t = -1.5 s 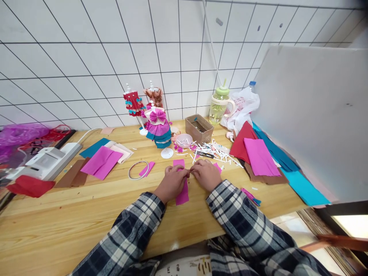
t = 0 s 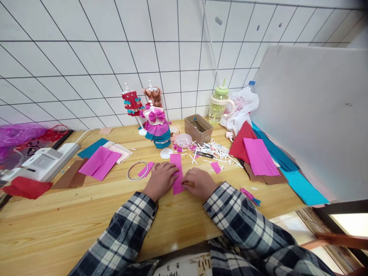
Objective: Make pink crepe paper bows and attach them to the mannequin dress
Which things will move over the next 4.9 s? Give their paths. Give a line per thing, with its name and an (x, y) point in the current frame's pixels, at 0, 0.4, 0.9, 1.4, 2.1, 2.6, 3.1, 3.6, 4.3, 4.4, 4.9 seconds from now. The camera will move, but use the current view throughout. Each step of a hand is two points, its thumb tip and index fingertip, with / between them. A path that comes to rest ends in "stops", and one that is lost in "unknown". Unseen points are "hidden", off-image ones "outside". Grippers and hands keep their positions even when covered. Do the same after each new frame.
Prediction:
left hand: (177, 175)/(180, 170) (178, 191)/(178, 190) (179, 185)/(179, 185) stops

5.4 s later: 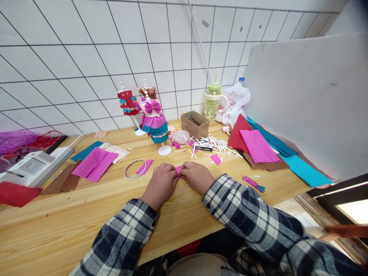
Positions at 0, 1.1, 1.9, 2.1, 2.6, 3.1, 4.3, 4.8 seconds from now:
pink crepe paper strip for a bow: (179, 171) (180, 176) (177, 174) (177, 175) (176, 173) (166, 161) (173, 163) (174, 162)
left hand: (179, 177)/(179, 179) (178, 178)/(177, 182) (176, 175)/(178, 176) (175, 176)/(177, 179) (172, 174)/(173, 177) (165, 164)/(164, 167) (172, 167)/(171, 167) (171, 166)/(172, 165)
right hand: (181, 176)/(183, 177) (181, 178)/(183, 178) (180, 175)/(181, 175) (180, 176)/(181, 177) (182, 165)/(179, 163) (196, 164)/(194, 162) (170, 168)/(174, 169) (170, 166)/(173, 168)

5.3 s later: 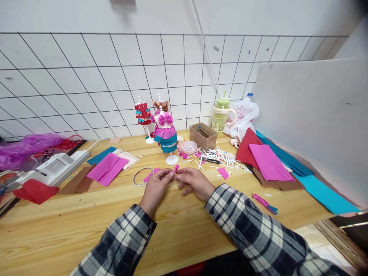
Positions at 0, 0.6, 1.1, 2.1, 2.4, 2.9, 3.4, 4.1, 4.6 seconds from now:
pink crepe paper strip for a bow: (176, 169) (183, 186) (174, 183) (179, 177) (178, 181) (179, 177) (178, 178) (178, 177) (177, 174)
left hand: (176, 173)/(175, 172) (179, 186)/(181, 189) (175, 183)/(176, 186) (177, 178)/(182, 176) (176, 184)/(180, 179) (177, 184)/(180, 177) (177, 179)/(176, 180) (181, 179)/(181, 181) (178, 175)/(179, 176)
right hand: (176, 176)/(177, 173) (184, 183)/(180, 184) (180, 182)/(183, 185) (176, 177)/(178, 177) (176, 182)/(176, 180) (176, 180)/(176, 178) (180, 174)/(181, 174) (179, 175)/(181, 176) (178, 176)/(181, 177)

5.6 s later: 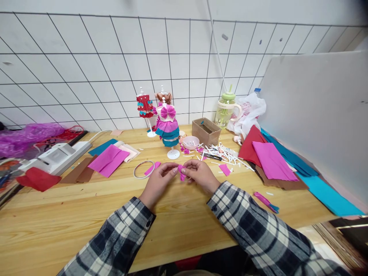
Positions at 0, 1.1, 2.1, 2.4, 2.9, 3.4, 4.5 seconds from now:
pink crepe paper strip for a bow: (181, 172) (182, 175) (181, 175) (180, 172) (182, 176) (179, 172) (172, 171)
left hand: (177, 169)/(178, 164) (181, 178)/(183, 176) (182, 175)/(180, 170) (180, 174)/(178, 172) (182, 178)/(179, 163) (180, 175)/(179, 175) (177, 168)/(174, 169)
right hand: (179, 170)/(183, 169) (178, 181)/(179, 172) (183, 175)/(181, 173) (182, 175)/(182, 169) (181, 177)/(181, 176) (207, 155)/(206, 154) (213, 151)/(208, 143)

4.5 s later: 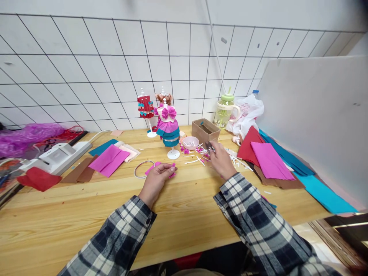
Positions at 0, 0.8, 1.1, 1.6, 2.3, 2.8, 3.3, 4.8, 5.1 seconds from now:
pink crepe paper strip for a bow: (173, 170) (175, 173) (177, 176) (176, 175) (176, 172) (179, 176) (178, 171) (180, 171) (179, 173)
small black thread snips: (209, 152) (181, 171) (182, 173) (181, 172) (195, 163) (211, 165) stops
left hand: (177, 168)/(174, 168) (179, 171)/(178, 170) (181, 174)/(179, 173) (181, 173)/(181, 172) (179, 170)/(178, 165) (182, 172)/(179, 172) (177, 169)/(176, 168) (180, 169)/(174, 160) (181, 172)/(176, 161)
right hand: (212, 151)/(207, 143) (183, 170)/(184, 176) (181, 171)/(183, 177) (179, 171)/(179, 177) (193, 163)/(196, 161) (182, 170)/(181, 171) (179, 174)/(180, 173) (179, 172)/(182, 170) (179, 174)/(181, 174)

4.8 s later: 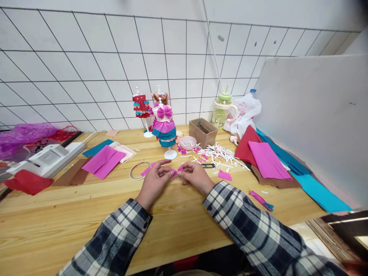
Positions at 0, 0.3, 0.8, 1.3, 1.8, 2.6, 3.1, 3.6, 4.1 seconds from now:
left hand: (176, 170)/(171, 161) (178, 173)/(173, 161) (179, 173)/(172, 161) (181, 175)/(179, 172) (178, 172)/(176, 170) (177, 172)/(174, 168) (178, 173)/(174, 172) (178, 173)/(176, 169) (180, 174)/(177, 177)
right hand: (176, 173)/(179, 170) (176, 175)/(178, 175) (177, 172)/(179, 162) (179, 171)/(178, 172) (178, 169)/(179, 171) (178, 172)/(178, 172) (178, 172)/(177, 173) (179, 170)/(180, 170) (179, 173)/(178, 174)

